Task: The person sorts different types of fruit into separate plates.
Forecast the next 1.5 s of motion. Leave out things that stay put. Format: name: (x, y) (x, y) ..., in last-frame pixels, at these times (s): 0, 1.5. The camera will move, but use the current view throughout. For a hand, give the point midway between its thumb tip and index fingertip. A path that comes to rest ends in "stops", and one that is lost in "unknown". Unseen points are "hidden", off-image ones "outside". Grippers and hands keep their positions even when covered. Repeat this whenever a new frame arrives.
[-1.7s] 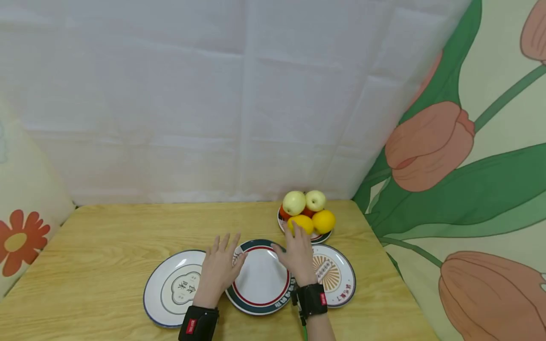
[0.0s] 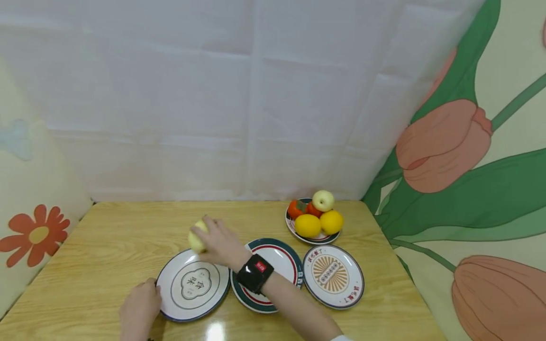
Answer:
pale yellow-green pear: (200, 237) (182, 272)
right hand: (187, 242) (308, 199)

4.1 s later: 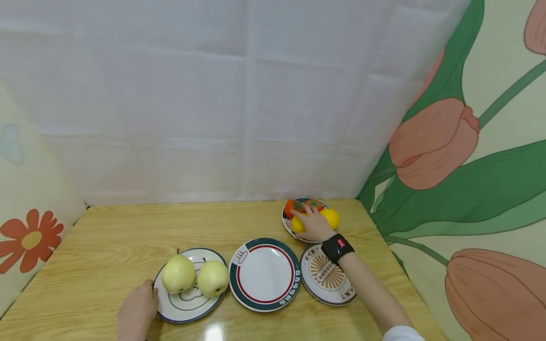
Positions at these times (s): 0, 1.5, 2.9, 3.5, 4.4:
yellow lemon: (303, 224) (256, 258) stops
yellow lemon: (330, 219) (330, 219) (322, 220) (282, 250) (285, 258)
left hand: (143, 291) (227, 301) stops
right hand: (284, 225) (241, 263) (310, 219) (269, 256) (280, 216)

